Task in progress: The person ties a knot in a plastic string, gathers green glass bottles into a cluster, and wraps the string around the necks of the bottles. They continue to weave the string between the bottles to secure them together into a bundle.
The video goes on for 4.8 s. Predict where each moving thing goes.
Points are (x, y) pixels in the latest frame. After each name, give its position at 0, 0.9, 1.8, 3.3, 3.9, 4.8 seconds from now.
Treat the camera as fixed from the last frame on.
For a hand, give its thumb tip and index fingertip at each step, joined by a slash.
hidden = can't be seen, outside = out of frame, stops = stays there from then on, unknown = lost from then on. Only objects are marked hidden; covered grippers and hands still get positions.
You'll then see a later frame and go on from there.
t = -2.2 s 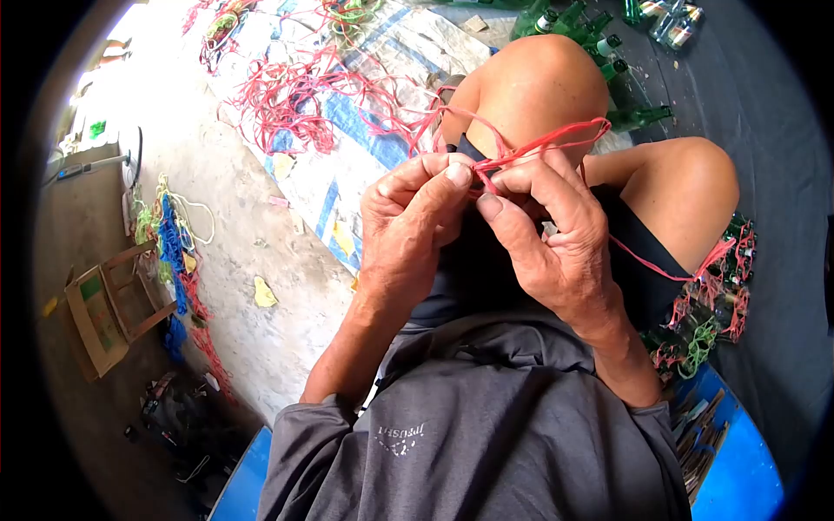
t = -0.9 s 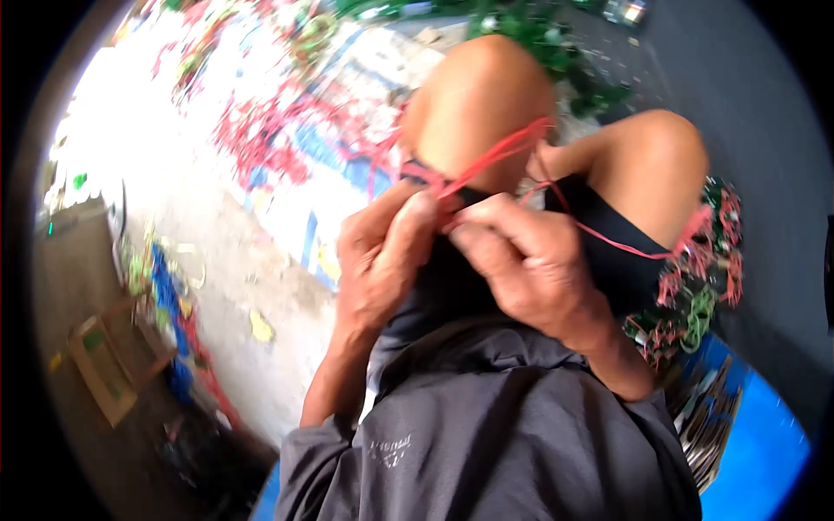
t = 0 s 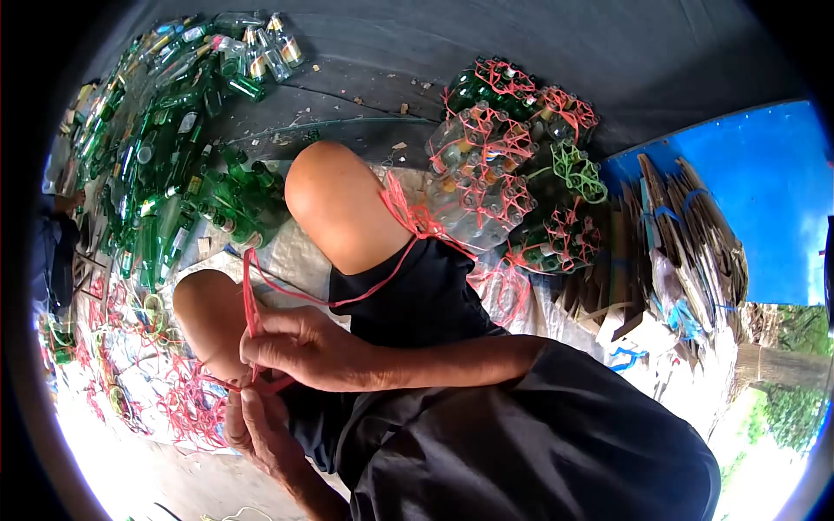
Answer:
red plastic string: (250, 306) (260, 390) (386, 318) (379, 309) (396, 309) (412, 201)
left hand: (241, 388)/(259, 387) (226, 412)/(241, 405) (108, 419)/(120, 428) (112, 334)/(123, 308) (152, 304)/(165, 264) (326, 169)/(361, 144)
right hand: (250, 351)/(252, 361) (262, 289)/(272, 325) (513, 174)/(500, 192) (558, 249)/(545, 253) (523, 269)/(508, 273) (491, 319)/(490, 317)

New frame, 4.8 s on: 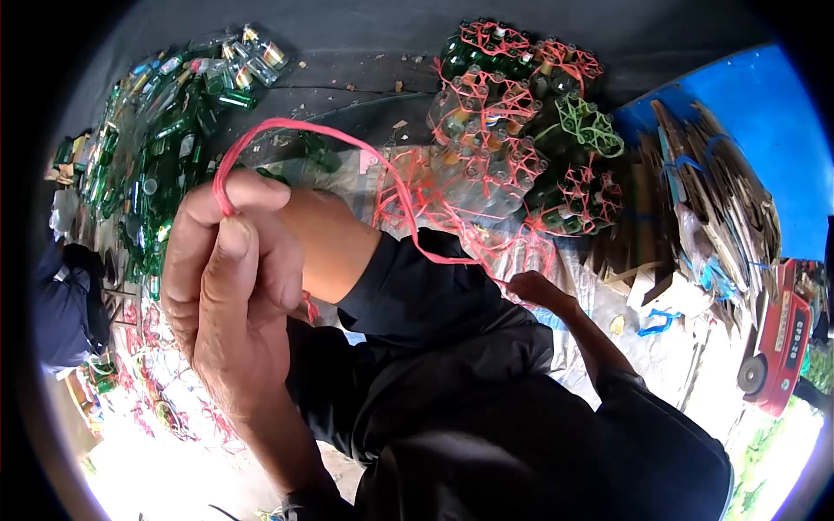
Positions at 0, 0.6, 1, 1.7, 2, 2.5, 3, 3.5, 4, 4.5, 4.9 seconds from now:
red plastic string: (397, 185) (332, 259) (323, 345) (337, 392) (320, 386) (325, 392) (304, 387) (306, 379) (303, 375) (273, 358) (239, 325)
left hand: (221, 217)/(259, 174) (319, 289)/(340, 272) (301, 386)/(310, 374) (347, 444)/(355, 433) (330, 435)/(340, 424) (312, 435)/(322, 420) (301, 414)/(307, 403) (307, 410)/(311, 398) (297, 403)/(307, 393) (266, 382)/(277, 368) (230, 345)/(236, 330)
right hand: (513, 290)/(511, 288) (451, 239)/(444, 188) (345, 318)/(346, 314) (342, 366)/(335, 350) (334, 364)/(325, 340) (153, 267)/(93, 131) unknown

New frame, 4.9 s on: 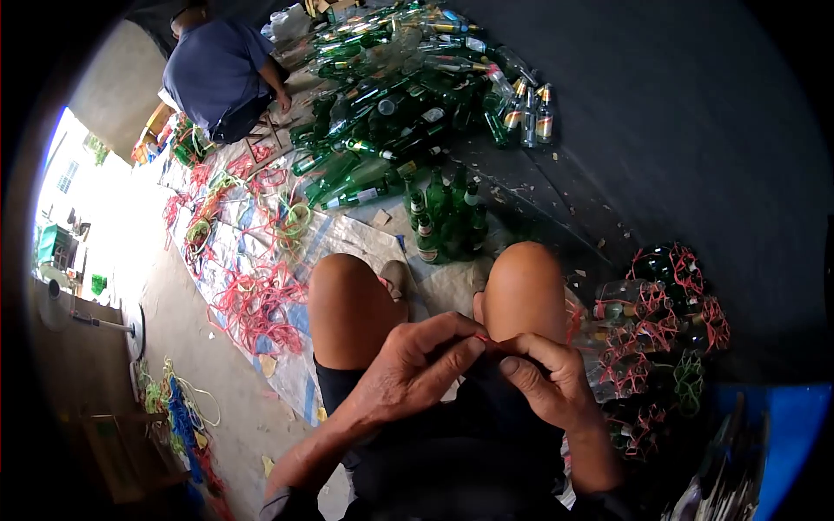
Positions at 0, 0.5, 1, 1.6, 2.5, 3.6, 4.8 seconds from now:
red plastic string: (493, 343) (500, 302) (489, 209) (477, 179) (459, 154) (399, 204) (403, 226)
left hand: (477, 348)/(480, 340) (455, 296)/(456, 292) (409, 190)/(403, 195) (396, 159)/(394, 163) (384, 154)/(384, 159) (394, 206)/(393, 211) (402, 227)/(404, 235)
right hand: (505, 363)/(495, 356) (537, 310)/(533, 318) (537, 221)/(538, 237) (527, 195)/(533, 208) (499, 159)/(498, 167) (472, 192)/(472, 198) (491, 256)/(491, 254)

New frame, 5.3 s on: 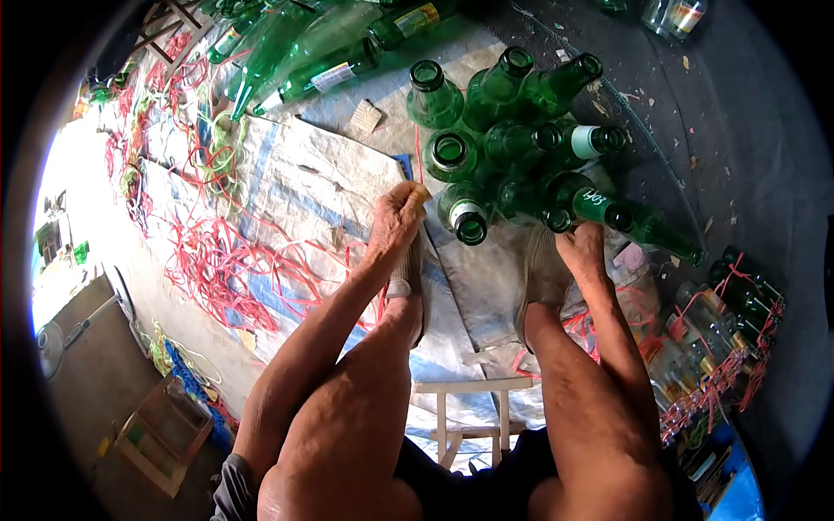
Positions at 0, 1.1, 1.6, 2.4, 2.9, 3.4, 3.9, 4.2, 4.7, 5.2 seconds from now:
red plastic string: (418, 154) (420, 173) (431, 195) (437, 196) (437, 194) (446, 304) (455, 310) (458, 307) (453, 304) (451, 302)
left hand: (424, 187)/(431, 201) (427, 214)/(438, 218) (441, 232)/(449, 248) (462, 247)/(462, 246) (463, 245)/(469, 241) (463, 243)/(469, 237) (482, 237)/(481, 245) (482, 233)/(484, 244) (466, 246)/(480, 237) (466, 244)/(478, 236)
right hand: (556, 218)/(561, 211) (546, 217)/(560, 206) (548, 218)/(560, 213) (542, 208)/(554, 206) (536, 207)/(552, 200) (521, 224)/(542, 195) (520, 206)/(532, 194) stops

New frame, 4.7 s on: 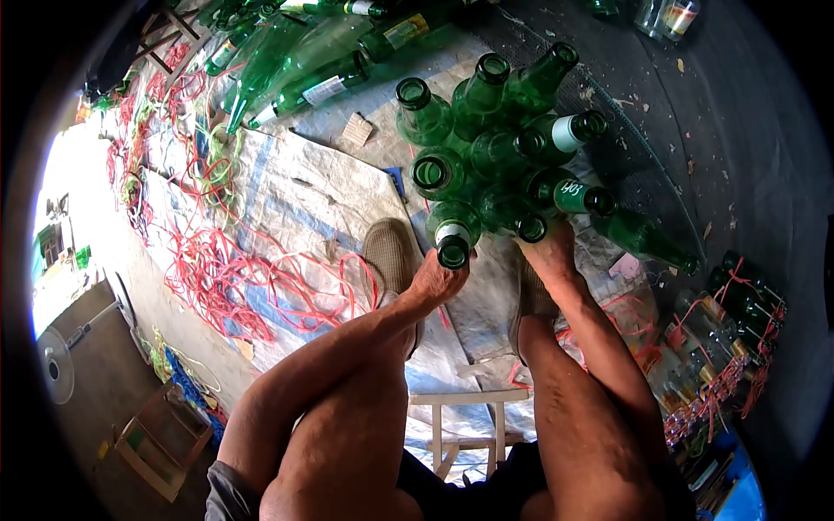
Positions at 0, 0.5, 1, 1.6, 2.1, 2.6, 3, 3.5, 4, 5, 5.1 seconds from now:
red plastic string: (444, 317) (442, 315) (440, 304) (437, 290) (448, 289) (462, 277) (530, 213) (514, 215) (521, 222) (563, 214) (565, 215)
cluster of green glass bottles: (498, 154) (497, 152) (494, 138) (489, 118) (490, 114) (491, 121) stops
left hand: (458, 258)/(471, 250) (458, 257)/(470, 249) (461, 245)/(469, 239) (461, 221)/(464, 225) (469, 203)/(474, 222) (471, 203)/(486, 229) (478, 205)/(494, 214) (479, 206)/(494, 218) (459, 214)/(470, 221) (491, 242)/(493, 257) (497, 236)/(500, 251)
right hand: (510, 222)/(521, 203) (510, 222)/(525, 202) (509, 210)/(520, 197) (496, 202)/(526, 165) (500, 200)/(529, 171) (517, 211)/(544, 179) (501, 238)/(508, 239) (476, 242)/(470, 241) (494, 243)/(495, 253) (554, 249)/(550, 247) (558, 251)/(555, 251)

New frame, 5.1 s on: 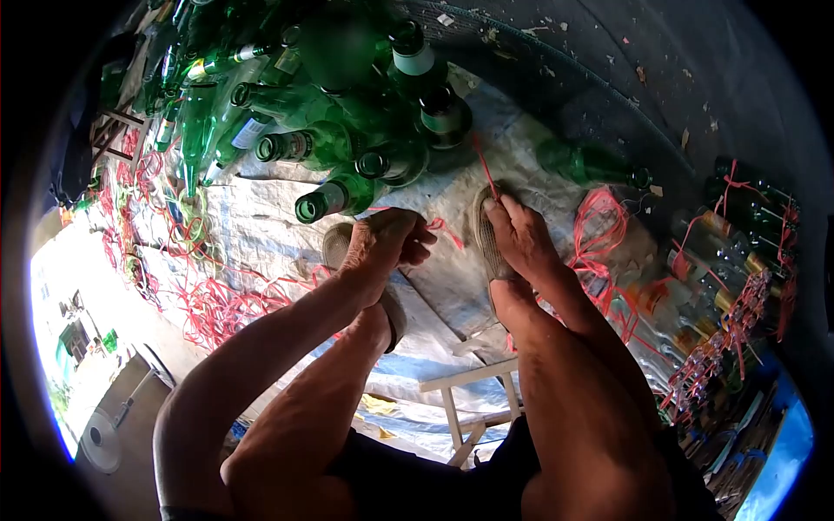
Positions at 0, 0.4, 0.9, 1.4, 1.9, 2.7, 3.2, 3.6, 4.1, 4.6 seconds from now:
red plastic string: (485, 167) (484, 167) (452, 184) (451, 176) (436, 183) (487, 167) (486, 160) (485, 153) (477, 212) (485, 216)
left hand: (413, 212)/(425, 225) (442, 184)/(457, 191) (477, 176)/(494, 177) (479, 166)/(493, 176) (475, 165)/(474, 173) (470, 172)/(462, 176) (469, 165)/(466, 163) (472, 163)/(470, 158) (472, 155)/(470, 155) (469, 154)/(464, 161)
right hand: (491, 206)/(493, 206) (492, 213)/(491, 217) (505, 233)/(498, 233) (501, 167)/(490, 178) (498, 157)/(495, 171) (502, 156)/(498, 169) (508, 146)/(503, 156) (510, 136)/(506, 147) (481, 124)/(473, 125) (478, 146)/(472, 150)

